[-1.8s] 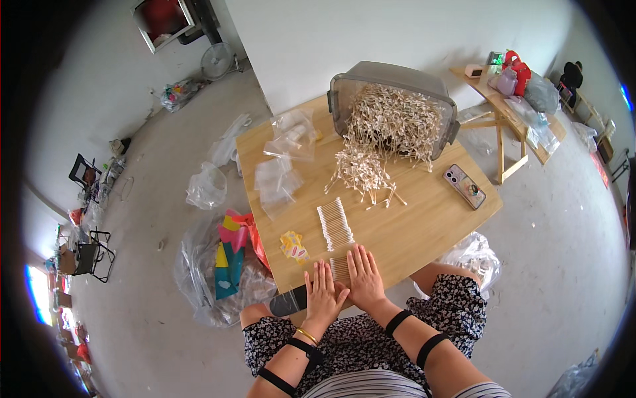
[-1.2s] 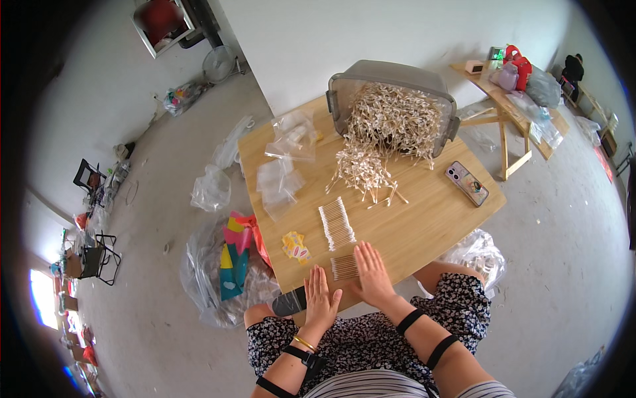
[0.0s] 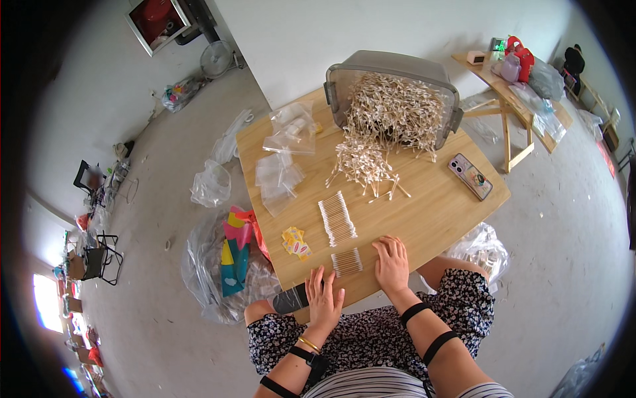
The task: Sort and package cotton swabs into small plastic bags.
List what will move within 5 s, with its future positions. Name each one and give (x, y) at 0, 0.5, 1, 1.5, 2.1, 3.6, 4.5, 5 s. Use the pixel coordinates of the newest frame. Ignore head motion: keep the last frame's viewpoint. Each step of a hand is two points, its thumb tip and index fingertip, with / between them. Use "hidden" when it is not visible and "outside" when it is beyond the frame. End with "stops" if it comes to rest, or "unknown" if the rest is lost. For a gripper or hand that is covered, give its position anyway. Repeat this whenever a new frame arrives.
left hand: (343, 290)/(332, 271) (344, 286)/(331, 267) (348, 283)/(330, 263) (350, 280)/(330, 259) (316, 268)/(314, 262) unknown
right hand: (381, 259)/(377, 243) (380, 258)/(377, 244) (379, 258)/(377, 244) (378, 259)/(376, 244) (378, 257)/(376, 243) (426, 249)/(425, 241) (427, 247)/(428, 245) (423, 244)/(424, 241)

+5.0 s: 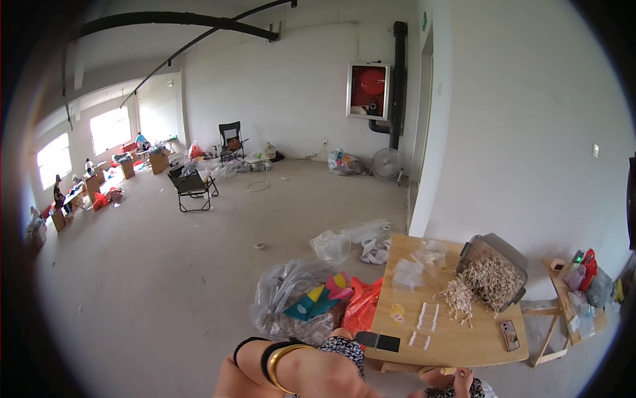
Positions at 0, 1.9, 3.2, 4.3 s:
small yellow label: hidden hidden (388, 320) (403, 343)
left hand: outside (409, 347)/(405, 336) (389, 322)/(382, 319) (405, 343)/(401, 334)
right hand: (458, 371)/(459, 371) (419, 356)/(433, 344) (405, 353)/(427, 339) (403, 350)/(423, 337)

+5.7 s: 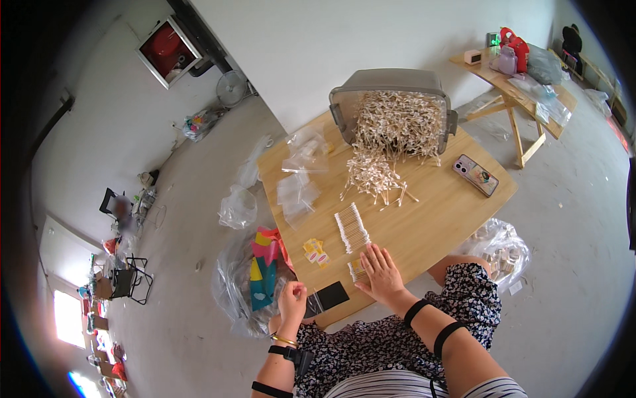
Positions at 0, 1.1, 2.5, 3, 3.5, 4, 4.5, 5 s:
row of cotton swabs: (358, 270) (326, 297) (325, 297) (326, 298) (319, 302) stops
small yellow label: (359, 266) hidden hidden hidden (321, 300) stops
small clear plastic bag: (310, 304) (320, 299) (321, 299) (320, 298) (313, 302) (321, 304) (322, 303) (332, 301)
left hand: (309, 288)/(304, 285) (324, 300)/(321, 304) (321, 299)/(316, 295) (322, 297)/(316, 299) (312, 295)/(305, 295) (320, 300)/(316, 303) (322, 303)/(315, 303) (309, 295)/(318, 306)
right hand: (357, 284)/(364, 253) (333, 308)/(330, 284) (332, 308)/(330, 284) (331, 308)/(331, 284) (321, 314)/(326, 283) (328, 314)/(331, 282) stops

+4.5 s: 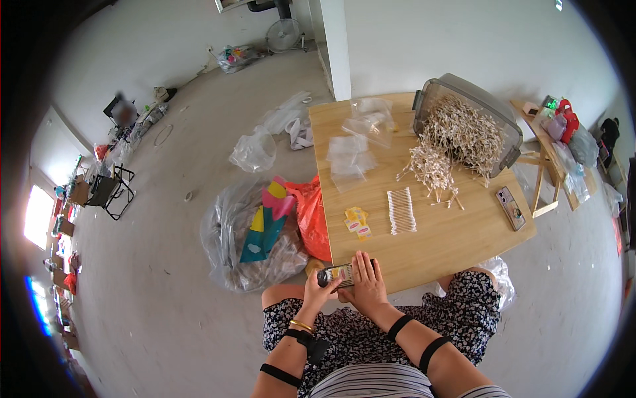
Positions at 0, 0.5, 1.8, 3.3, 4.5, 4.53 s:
row of cotton swabs: (402, 222) (402, 222) (397, 223) (395, 241) (391, 242) (390, 243)
left hand: (338, 277)/(327, 275) (322, 264)/(324, 278) (357, 277)/(354, 263) (396, 255)/(376, 228) (379, 245)/(370, 228) (372, 244)/(364, 226)
right hand: (340, 290)/(355, 257) (343, 293)/(354, 259) (399, 226)/(396, 217) (387, 257)/(404, 229) (384, 253)/(393, 228) (384, 252)/(393, 228)

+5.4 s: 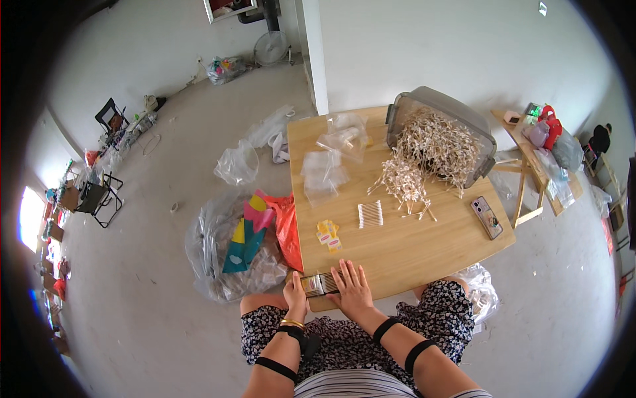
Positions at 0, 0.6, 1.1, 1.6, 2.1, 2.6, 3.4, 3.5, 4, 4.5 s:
row of cotton swabs: (371, 214) (371, 214) (371, 214) (372, 216) (372, 226) (375, 248) (377, 250) (377, 249) (368, 253) (347, 275)
left hand: (294, 270)/(303, 282) (300, 272)/(302, 283) (285, 271)/(286, 274) (340, 275)/(334, 265) (372, 259)/(362, 236) (379, 266)/(369, 238) (381, 269)/(368, 244) (379, 268)/(363, 244) (378, 268)/(355, 243) (297, 277)/(286, 272)
right hand: (328, 295)/(333, 267) (330, 296)/(340, 265) (359, 253)/(364, 235) (378, 219)/(372, 208) (378, 226)/(372, 217) (377, 243)/(373, 234) (386, 259)/(388, 237) (379, 267)/(388, 240) (364, 267)/(375, 239) (346, 285)/(352, 258)

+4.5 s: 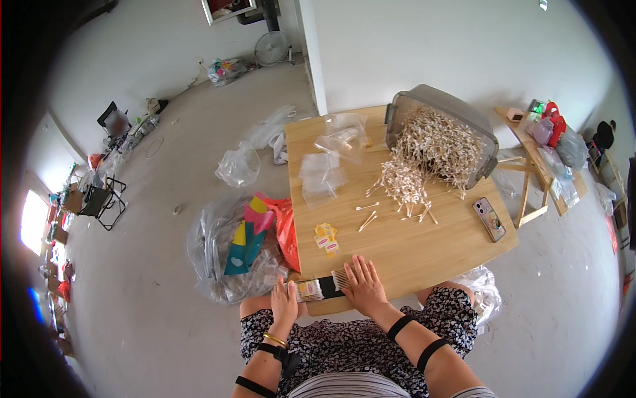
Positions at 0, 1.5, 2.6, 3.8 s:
row of cotton swabs: (342, 280) (315, 290) hidden hidden
left hand: (292, 282)/(282, 276) (293, 278)/(296, 283) (372, 220)/(365, 187) (371, 251)/(362, 223)
right hand: (342, 289)/(348, 262) (318, 305)/(326, 276) (398, 255)/(407, 241) (395, 254)/(407, 239)

